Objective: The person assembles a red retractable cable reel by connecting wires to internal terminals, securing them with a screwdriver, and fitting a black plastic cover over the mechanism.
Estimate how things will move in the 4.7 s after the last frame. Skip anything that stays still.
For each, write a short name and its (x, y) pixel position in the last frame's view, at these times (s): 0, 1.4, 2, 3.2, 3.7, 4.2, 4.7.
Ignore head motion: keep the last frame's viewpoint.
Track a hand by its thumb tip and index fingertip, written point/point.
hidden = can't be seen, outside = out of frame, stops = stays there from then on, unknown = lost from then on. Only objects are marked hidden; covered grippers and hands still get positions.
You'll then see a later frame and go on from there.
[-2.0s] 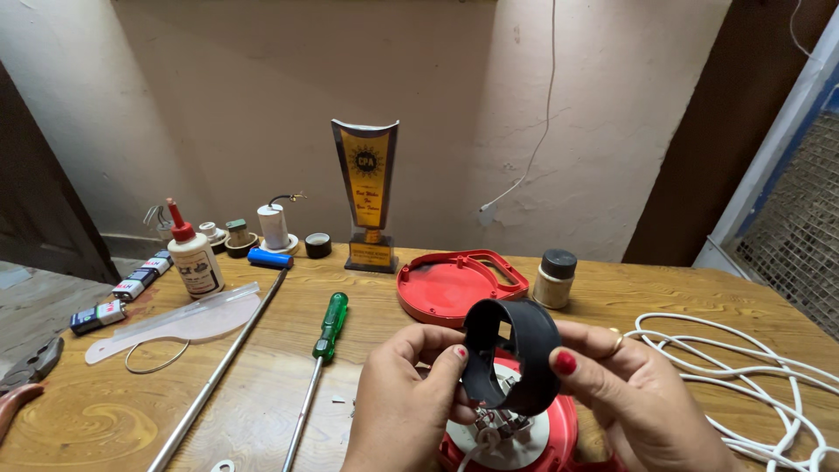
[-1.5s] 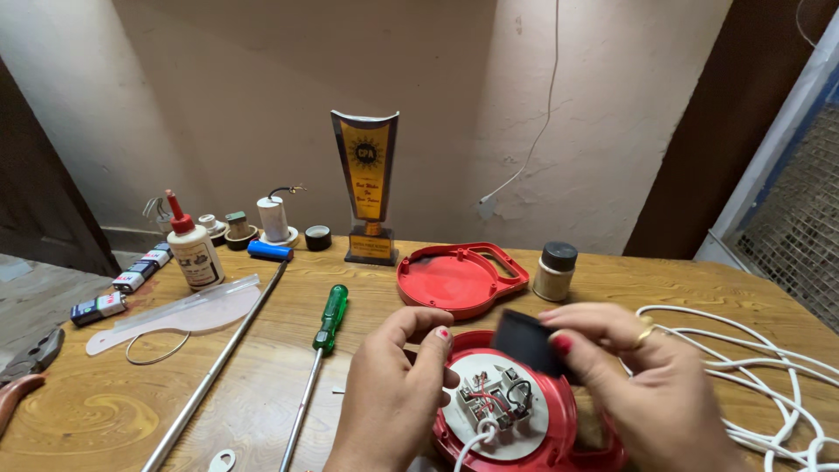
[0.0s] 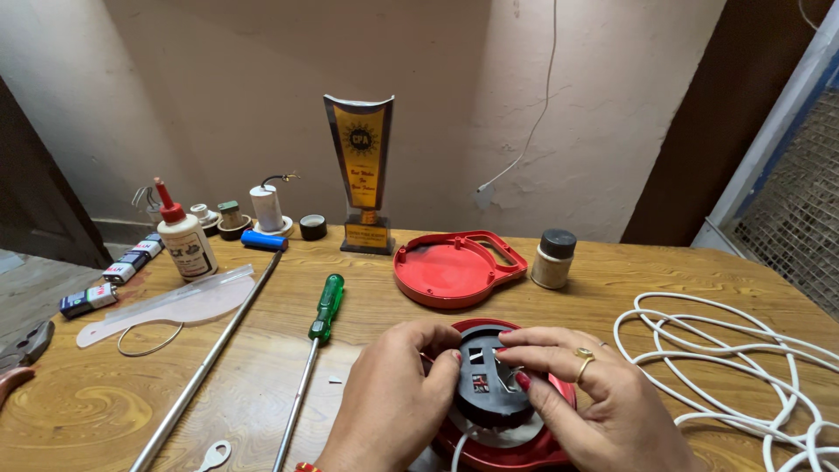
left hand: (457, 349)/(455, 339) (455, 356)/(463, 331) (457, 362)/(469, 328) (463, 360)/(477, 330) (463, 361)/(477, 328) (465, 363)/(477, 328) (470, 361)/(480, 326)
right hand: (528, 392)/(504, 364) (541, 382)/(521, 340) (548, 383)/(529, 348) (551, 382)/(530, 339) (545, 377)/(522, 335) (553, 382)/(524, 333) (557, 377)/(529, 331)

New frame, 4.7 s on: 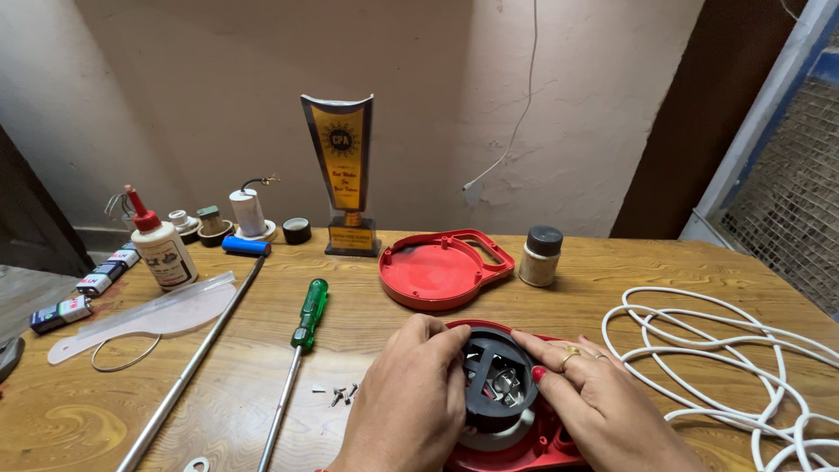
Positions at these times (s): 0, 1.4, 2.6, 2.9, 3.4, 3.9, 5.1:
left hand: (456, 364)/(465, 328) (447, 365)/(463, 334) (442, 362)/(463, 333) (439, 357)/(460, 331) (432, 355)/(444, 328) (437, 354)/(443, 329) (516, 426)/(468, 317)
right hand: (544, 376)/(516, 331) (544, 398)/(513, 344) (524, 412)/(515, 338) (524, 412)/(516, 341) (524, 416)/(516, 341) (525, 399)/(508, 335) (548, 372)/(527, 326)

